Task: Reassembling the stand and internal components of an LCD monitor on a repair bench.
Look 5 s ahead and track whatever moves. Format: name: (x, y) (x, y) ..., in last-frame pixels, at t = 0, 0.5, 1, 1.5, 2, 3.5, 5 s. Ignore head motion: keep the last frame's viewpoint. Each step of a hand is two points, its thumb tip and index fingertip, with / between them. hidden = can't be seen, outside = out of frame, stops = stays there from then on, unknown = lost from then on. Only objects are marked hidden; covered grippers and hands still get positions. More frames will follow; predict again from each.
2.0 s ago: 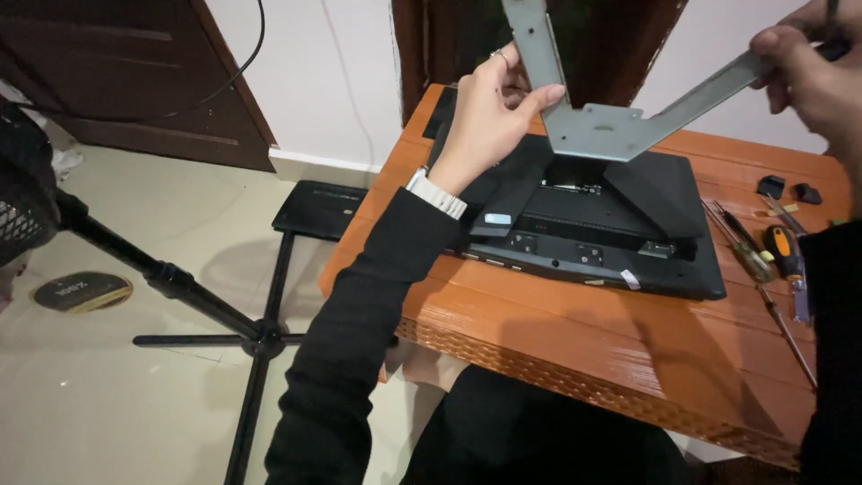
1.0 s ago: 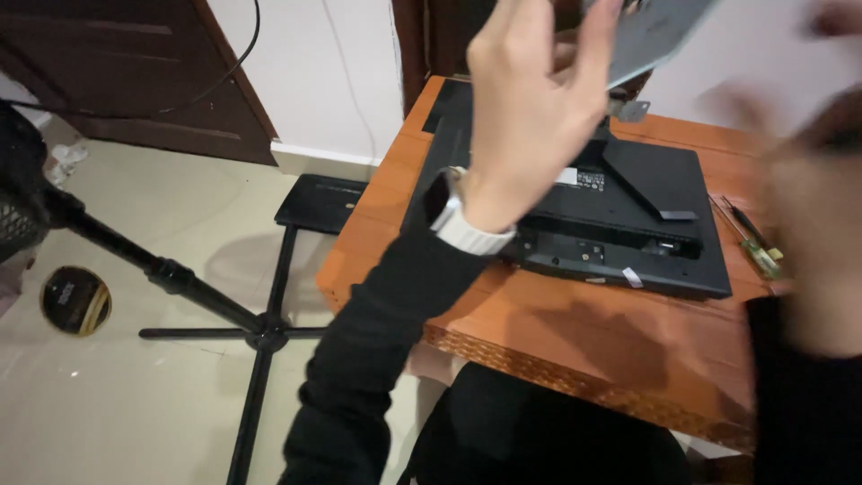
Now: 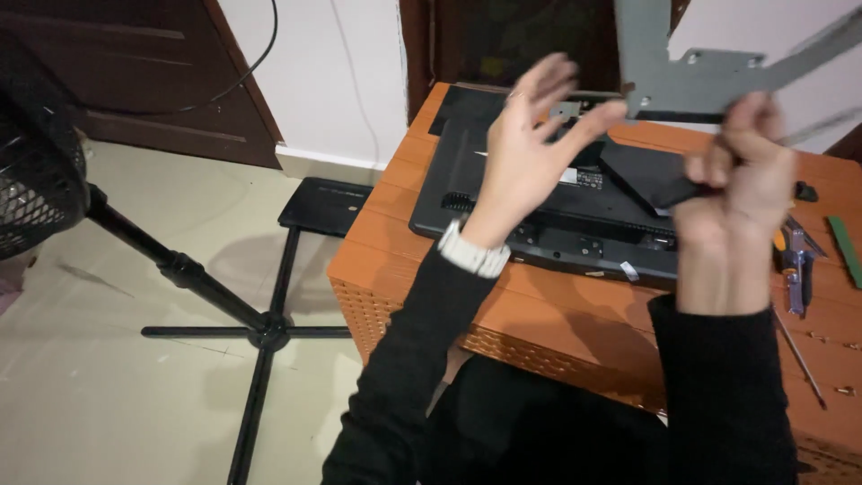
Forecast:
V-shaped grey metal base plate: (700, 85) (610, 102) (604, 102) (600, 112) (608, 139) (667, 152) (854, 174)
black plastic V-shaped monitor stand: (593, 148) (580, 140) (580, 137) (583, 144) (598, 109) (614, 213) (584, 157)
black-handled screwdriver: (738, 162) (669, 148) (679, 139) (696, 148) (714, 184) (764, 209) outside
left hand: (606, 118)/(556, 52) (567, 95)/(558, 90) (563, 93)/(556, 89) (556, 107)/(550, 101) (544, 135)/(555, 126) (579, 237)/(596, 201) (547, 162)/(585, 168)
right hand: (743, 98)/(756, 103) (645, 114)/(658, 121) (643, 103)/(649, 108) (636, 117)/(655, 113) (661, 141)/(677, 147) (720, 166)/(766, 162) outside

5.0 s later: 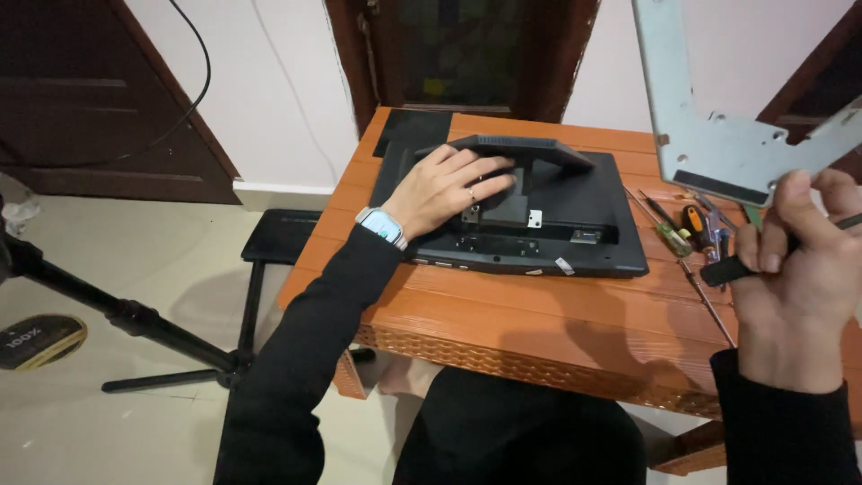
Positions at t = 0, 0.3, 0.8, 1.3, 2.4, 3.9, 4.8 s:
V-shaped grey metal base plate: (730, 156) (739, 158) (726, 165) (759, 164) (566, 146) (521, 164) (533, 171)
black plastic V-shaped monitor stand: (509, 164) (506, 173) (511, 184) (542, 166) (515, 147) (513, 137) (525, 140)
black-handled screwdriver: (788, 248) (788, 249) (779, 250) (796, 256) (637, 176) (590, 162) hidden
left hand: (477, 172)/(510, 174) (488, 185)/(477, 173) (488, 167)/(492, 169) (503, 154)/(502, 125) (504, 181)/(480, 154) (492, 190)/(485, 157) (504, 195)/(501, 169)
right hand: (789, 174)/(811, 201) (793, 178)/(816, 207) (776, 186)/(798, 217) (801, 184)/(820, 208) (608, 154)/(629, 150) (549, 165)/(574, 173) (561, 132)/(587, 160)

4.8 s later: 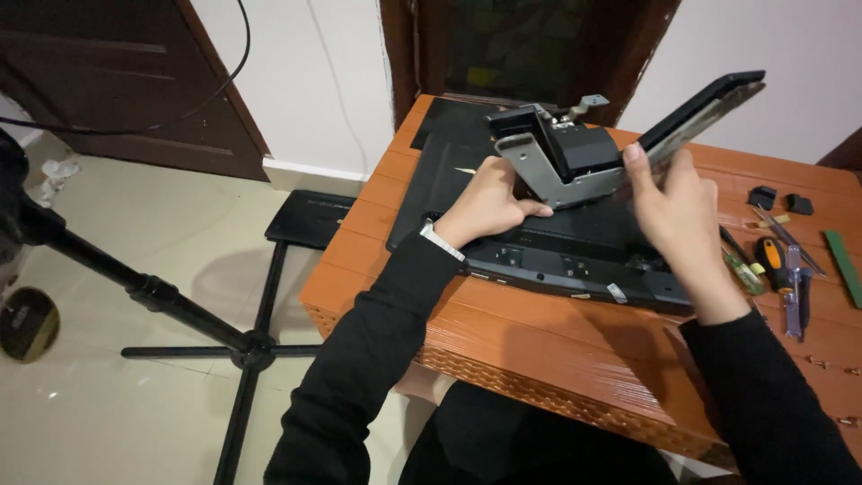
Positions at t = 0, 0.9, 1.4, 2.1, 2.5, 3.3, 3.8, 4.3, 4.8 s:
V-shaped grey metal base plate: (589, 187) (594, 187) (591, 184) (592, 184) (592, 190) (616, 200) (602, 194) stops
left hand: (552, 210)/(551, 181) (554, 220)/(564, 162) (553, 219)/(564, 163) (554, 219)/(568, 160) (552, 217)/(567, 159) (555, 217)/(567, 155) (558, 223)/(572, 161) stops
right hand: (630, 147)/(653, 180) (644, 154)/(659, 190) (643, 153)/(650, 192) (638, 148)/(641, 188) (640, 153)/(651, 193) (655, 156)/(666, 205) (644, 155)/(655, 195) (646, 152)/(662, 192) (643, 151)/(652, 194)

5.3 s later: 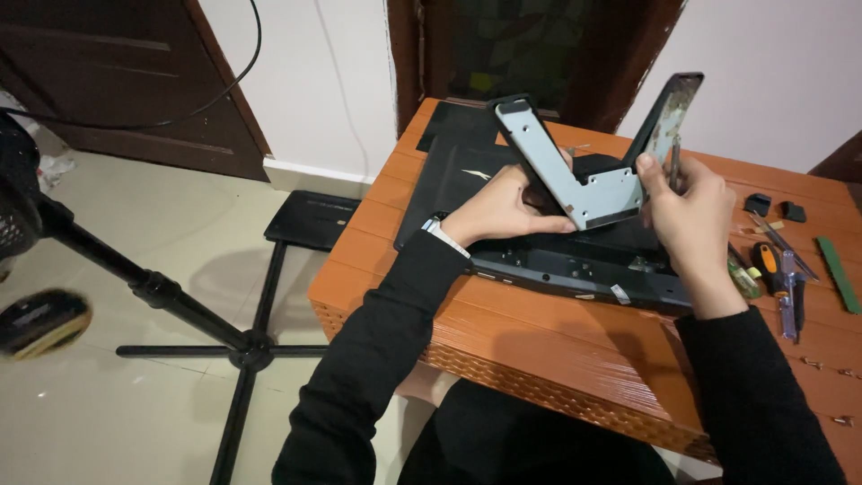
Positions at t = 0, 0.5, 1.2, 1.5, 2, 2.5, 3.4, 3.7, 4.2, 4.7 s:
V-shaped grey metal base plate: (606, 197) (612, 196) (604, 196) (600, 191) (597, 187) (603, 191) (600, 209) (613, 213) (628, 223) (611, 205)
black plastic V-shaped monitor stand: (599, 166) (601, 166) (607, 158) (606, 156) (604, 153) (608, 161) (610, 177) (621, 183) (635, 192) (621, 175)
black-handled screwdriver: (676, 168) (681, 172) (716, 199) (698, 193) (689, 191) (690, 194) (757, 198) (774, 199) (784, 202) (728, 218)
left hand: (573, 230)/(577, 173) (585, 231)/(569, 175) (563, 213)/(563, 178) (555, 200)/(552, 167) (561, 198)/(545, 151) (579, 202)/(554, 148) (572, 206)/(553, 147) (586, 216)/(570, 160) (594, 251)/(580, 177) (580, 217)/(567, 165)
right hand: (645, 156)/(662, 201) (648, 154)/(659, 189) (655, 185)/(695, 159) (651, 176)/(696, 176) (659, 171)/(695, 179) (664, 168)/(696, 181) (738, 144)/(738, 169) (773, 140)/(762, 185) (797, 144)/(775, 188) (769, 145)/(752, 172)

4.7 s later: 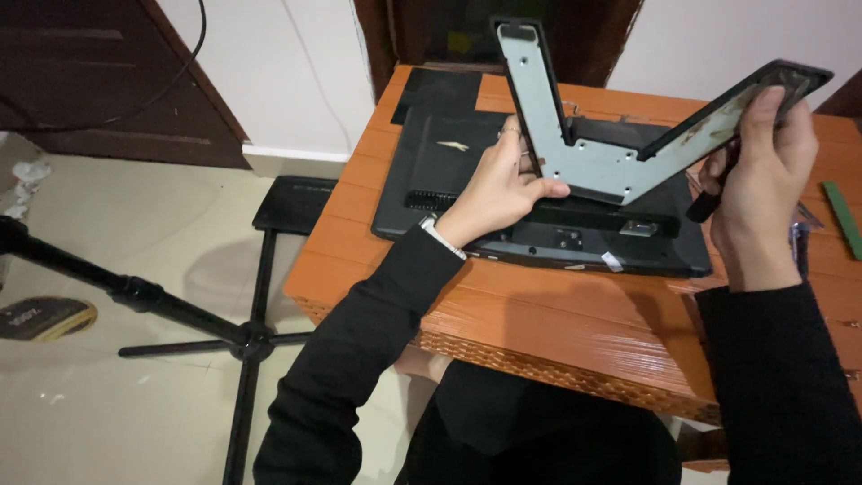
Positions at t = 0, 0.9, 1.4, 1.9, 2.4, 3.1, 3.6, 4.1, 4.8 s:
V-shaped grey metal base plate: (597, 170) (610, 173) (599, 169) (584, 153) (597, 144) (593, 150) (594, 146) (588, 154) (587, 157)
black plastic V-shaped monitor stand: (606, 136) (621, 135) (610, 132) (590, 121) (598, 107) (594, 113) (596, 113) (592, 119) (588, 123)
black-handled screwdriver: (725, 175) (746, 163) (733, 162) (702, 153) (680, 158) (659, 163) (668, 156) (673, 154) (653, 164)
left hand: (565, 186)/(548, 130) (573, 187)/(555, 121) (567, 177)/(539, 119) (548, 163)/(524, 122) (570, 169)/(528, 102) (565, 166)/(506, 118) (565, 159)/(530, 109) (551, 153)/(526, 108) (554, 162)/(516, 122)
right hand: (769, 89)/(750, 120) (799, 89)/(769, 126) (789, 95)/(759, 123) (626, 156)/(656, 156) (628, 149)/(647, 152) (630, 161)/(647, 153) (628, 153)/(641, 147) (617, 160)/(639, 154) (627, 165)/(641, 149)

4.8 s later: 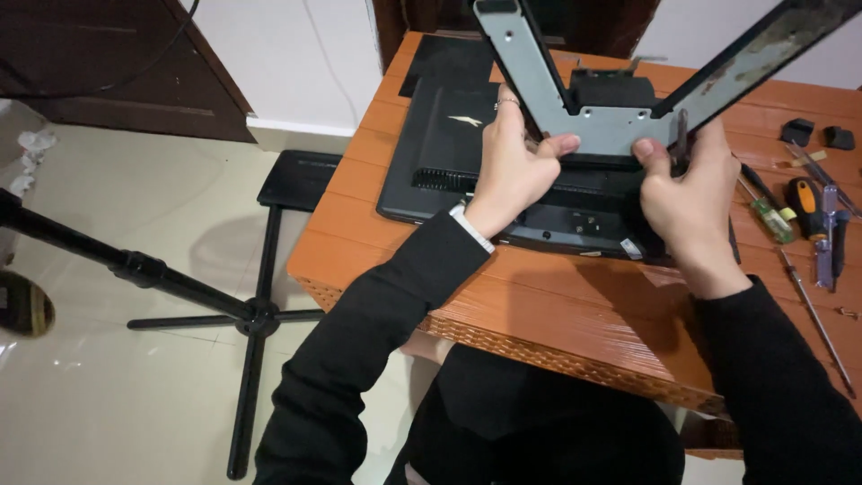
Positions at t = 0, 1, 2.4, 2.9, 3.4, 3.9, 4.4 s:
V-shaped grey metal base plate: (609, 132) (609, 132) (604, 137) (636, 127) (594, 131) (634, 127) (627, 125)
black plastic V-shaped monitor stand: (613, 94) (614, 92) (610, 95) (580, 89) (600, 92) (627, 87) (634, 85)
black-handled screwdriver: (681, 141) (691, 139) (684, 146) (674, 145) (668, 173) (686, 139) (723, 135)
left hand: (573, 137)/(533, 92) (533, 78)/(509, 38) (490, 52)/(477, 33) (816, 56)/outside (794, 26)/outside (678, 68)/(685, 6) (635, 94)/(541, 21)
right hand: (653, 143)/(669, 124) (649, 135)/(670, 112) (649, 141)/(673, 119) (645, 143)/(678, 129) (635, 146)/(655, 129) (643, 138)/(674, 130) (648, 141)/(671, 129)

